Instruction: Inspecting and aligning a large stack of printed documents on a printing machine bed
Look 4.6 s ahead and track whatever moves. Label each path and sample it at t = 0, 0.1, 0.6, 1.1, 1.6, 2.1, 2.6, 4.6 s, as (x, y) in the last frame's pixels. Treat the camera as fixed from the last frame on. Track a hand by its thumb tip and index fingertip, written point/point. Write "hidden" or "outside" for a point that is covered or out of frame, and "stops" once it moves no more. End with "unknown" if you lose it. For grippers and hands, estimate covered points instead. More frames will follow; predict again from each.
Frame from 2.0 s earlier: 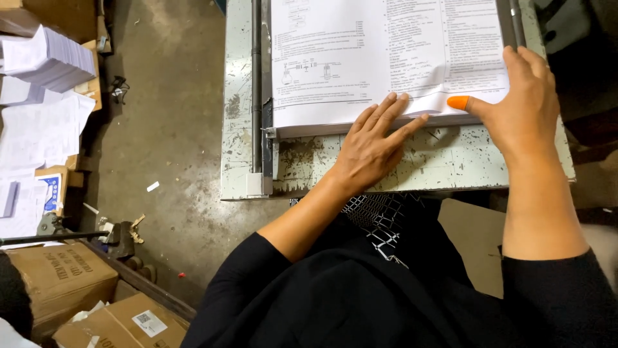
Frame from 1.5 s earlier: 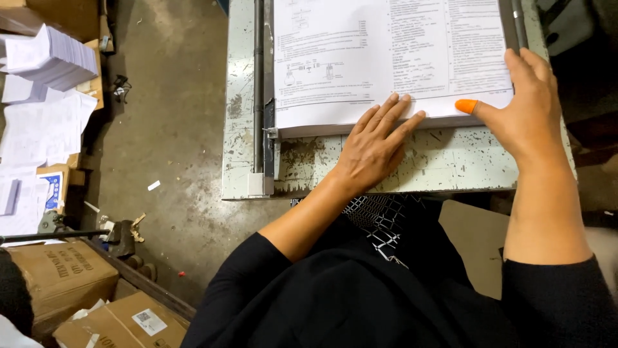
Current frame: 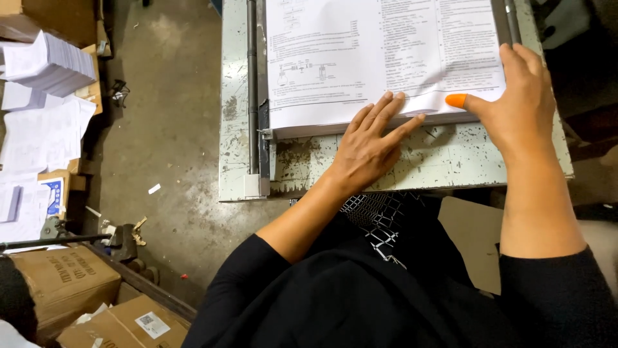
right hand: (452, 99)/(502, 49) (453, 99)/(505, 49) (459, 100)/(505, 49) (454, 99)/(509, 47) (456, 102)/(507, 47) (456, 100)/(507, 48) (451, 100)/(506, 49) (426, 149)/(510, 38)

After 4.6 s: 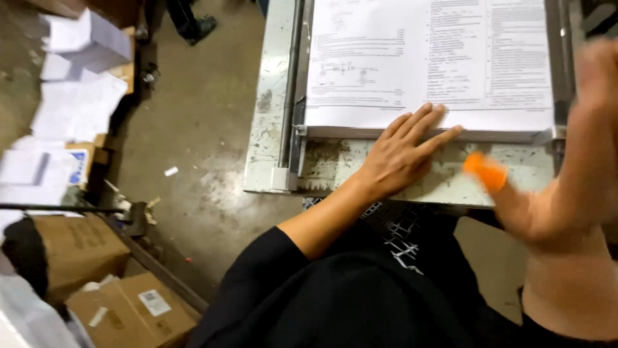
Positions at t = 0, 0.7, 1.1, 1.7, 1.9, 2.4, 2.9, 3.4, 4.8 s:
right hand: (478, 158)/(594, 54) (494, 121)/(568, 66) (488, 115)/(559, 74) (496, 120)/(550, 74) (493, 117)/(553, 74) (495, 120)/(550, 72) (496, 118)/(550, 74) (494, 118)/(558, 74) (494, 117)/(557, 74)

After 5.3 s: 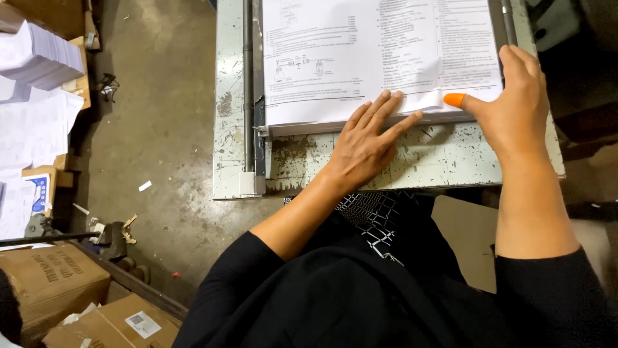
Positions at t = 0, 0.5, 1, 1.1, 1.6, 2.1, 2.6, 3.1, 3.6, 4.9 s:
large stack of printed sheets: (380, 54) (379, 54) (379, 54) (380, 54) (380, 56) (380, 54) (381, 52) (379, 52) (372, 33) (370, 28)

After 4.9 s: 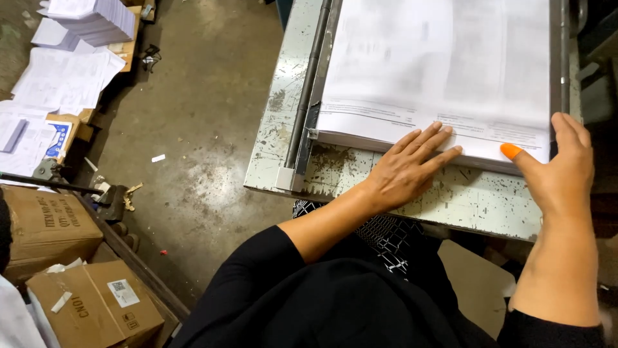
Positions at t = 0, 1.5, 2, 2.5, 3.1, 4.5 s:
large stack of printed sheets: (442, 66) (439, 46) (436, 44) (439, 55) (442, 60) (441, 65)

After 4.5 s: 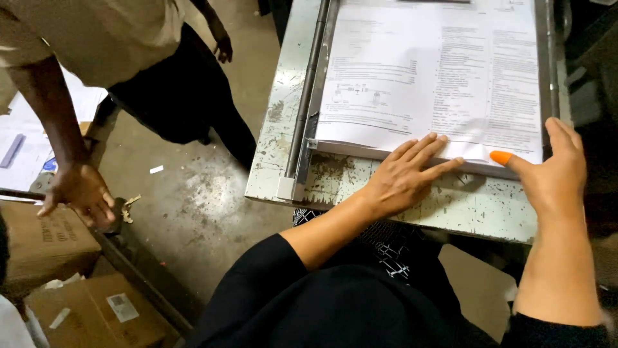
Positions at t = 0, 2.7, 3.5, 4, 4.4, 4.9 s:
large stack of printed sheets: (435, 73) (426, 59) (437, 56) (433, 59) (431, 66) (435, 57)
left hand: (429, 180)/(459, 160) (424, 173)/(455, 156) (426, 179)/(458, 156) (430, 176)/(458, 161) (409, 162)/(435, 147) (378, 145)/(408, 133)

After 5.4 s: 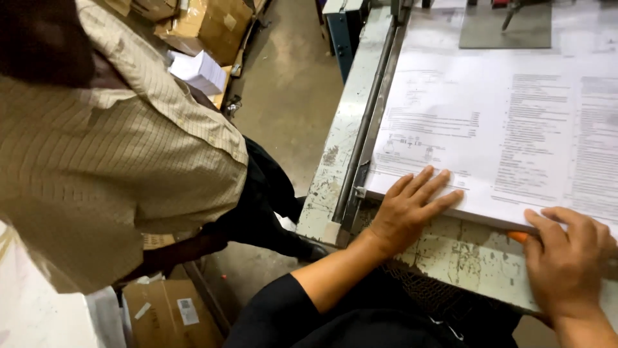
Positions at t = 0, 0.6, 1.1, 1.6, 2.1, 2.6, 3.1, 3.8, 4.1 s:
left hand: (431, 199)/(458, 191) (447, 223)/(461, 176) (329, 169)/(230, 103) (281, 125)/(226, 91) (288, 132)/(240, 94) (302, 144)/(245, 98) (248, 51)/(191, 23) (187, 17)/(157, 8) (237, 30)/outside
right hand: (526, 225)/(530, 214) (524, 230)/(531, 211) (533, 230)/(536, 214) (527, 232)/(534, 215) (527, 229)/(534, 210) (531, 228)/(532, 213) (526, 228)/(533, 214) (539, 231)/(531, 215) (526, 228)/(532, 213)

